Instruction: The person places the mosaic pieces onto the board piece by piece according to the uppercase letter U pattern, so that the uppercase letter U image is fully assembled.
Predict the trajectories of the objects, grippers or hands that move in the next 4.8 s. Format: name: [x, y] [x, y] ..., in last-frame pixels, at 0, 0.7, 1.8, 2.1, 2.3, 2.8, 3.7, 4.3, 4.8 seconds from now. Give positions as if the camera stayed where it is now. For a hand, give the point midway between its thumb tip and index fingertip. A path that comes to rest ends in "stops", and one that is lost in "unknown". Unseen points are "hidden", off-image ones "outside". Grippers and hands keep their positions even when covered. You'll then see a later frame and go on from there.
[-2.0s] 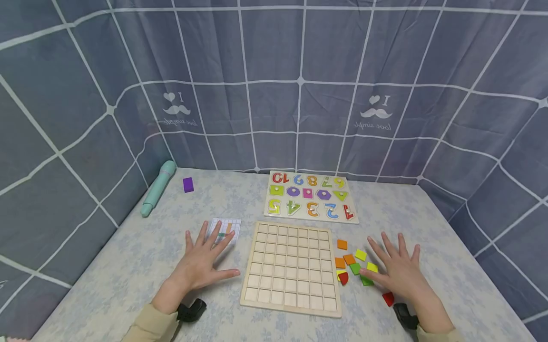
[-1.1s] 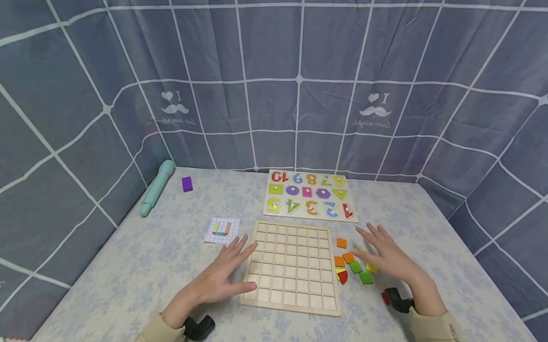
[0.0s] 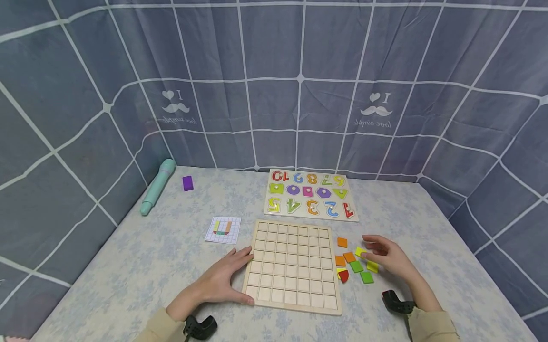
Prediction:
yellow square tile: [360, 252] [361, 252] [360, 243] [345, 228] [326, 220] [282, 223] [271, 236] stops
right hand: [359, 245] [356, 250] [356, 242] [340, 228] [322, 220] [279, 223] [266, 236] [299, 218] [333, 226]

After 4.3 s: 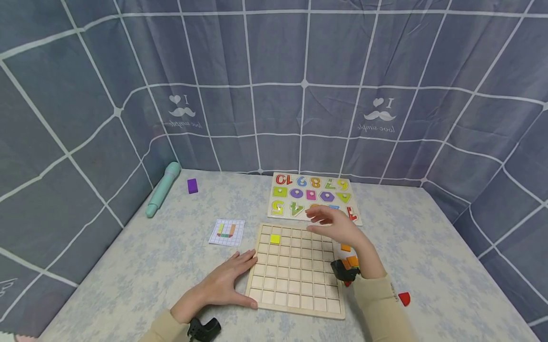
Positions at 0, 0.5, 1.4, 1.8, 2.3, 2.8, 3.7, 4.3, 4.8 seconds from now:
yellow square tile: [376, 271] [376, 271] [376, 271] [376, 271] [376, 269] [374, 267] [372, 253] [337, 230] [284, 235]
right hand: [303, 221] [337, 229] [371, 257] [374, 262] [371, 266] [369, 266] [367, 253] [331, 231] [279, 236]

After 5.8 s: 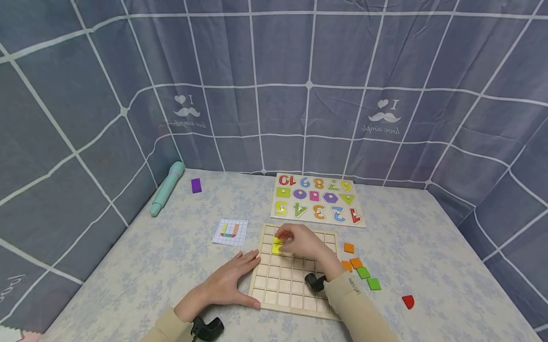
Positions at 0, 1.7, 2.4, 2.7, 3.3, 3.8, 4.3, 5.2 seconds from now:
yellow square tile: [347, 275] [347, 275] [346, 277] [346, 277] [349, 278] [348, 278] [349, 275] [298, 250]
right hand: [274, 244] [345, 271] [345, 277] [345, 276] [346, 278] [346, 281] [348, 278] [297, 253]

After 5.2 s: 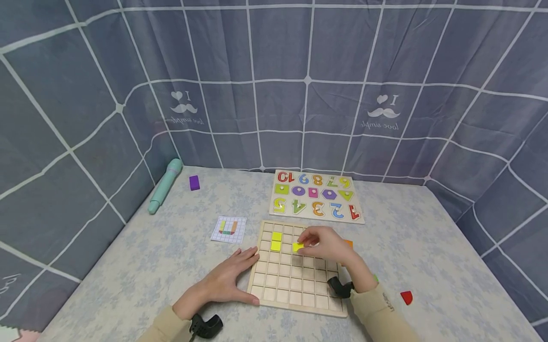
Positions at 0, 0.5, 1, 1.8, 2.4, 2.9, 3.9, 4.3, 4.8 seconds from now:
yellow square tile: [297, 247] [274, 254] stops
right hand: [296, 250] [272, 256] [274, 256] [280, 260] [313, 259] [336, 272] [344, 288] stops

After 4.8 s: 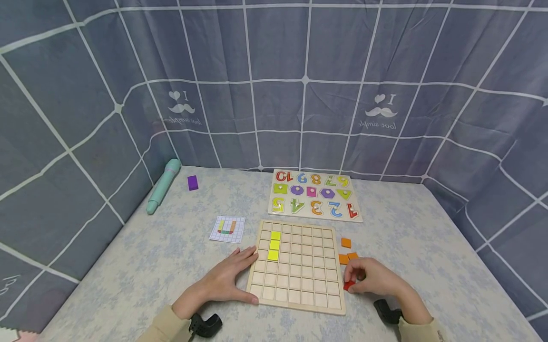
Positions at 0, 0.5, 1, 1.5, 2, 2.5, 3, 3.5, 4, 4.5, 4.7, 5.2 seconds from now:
red quarter-circle tile: [348, 285] [348, 281] [324, 271] [288, 266] [275, 264] stops
right hand: [345, 288] [345, 284] [324, 270] [288, 266] [275, 264] [271, 265] [273, 268] [300, 253] [339, 249] [352, 255] [354, 258] [354, 265]

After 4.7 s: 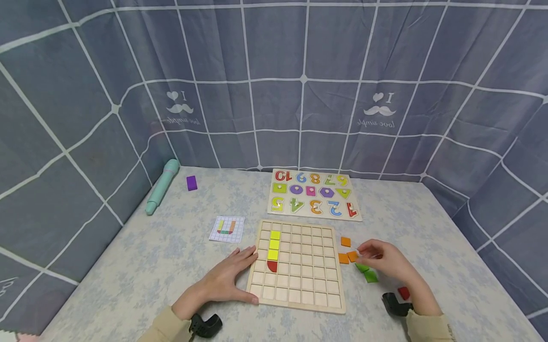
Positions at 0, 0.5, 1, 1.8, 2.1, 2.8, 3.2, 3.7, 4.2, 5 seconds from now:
green square tile: [361, 267] [360, 264] [361, 264] [360, 260] [347, 259] [304, 258] [290, 259] [286, 266] stops
right hand: [354, 257] [354, 264] [356, 266] [355, 260] [342, 259] [300, 260] [285, 262] [281, 267] [278, 269] [312, 257]

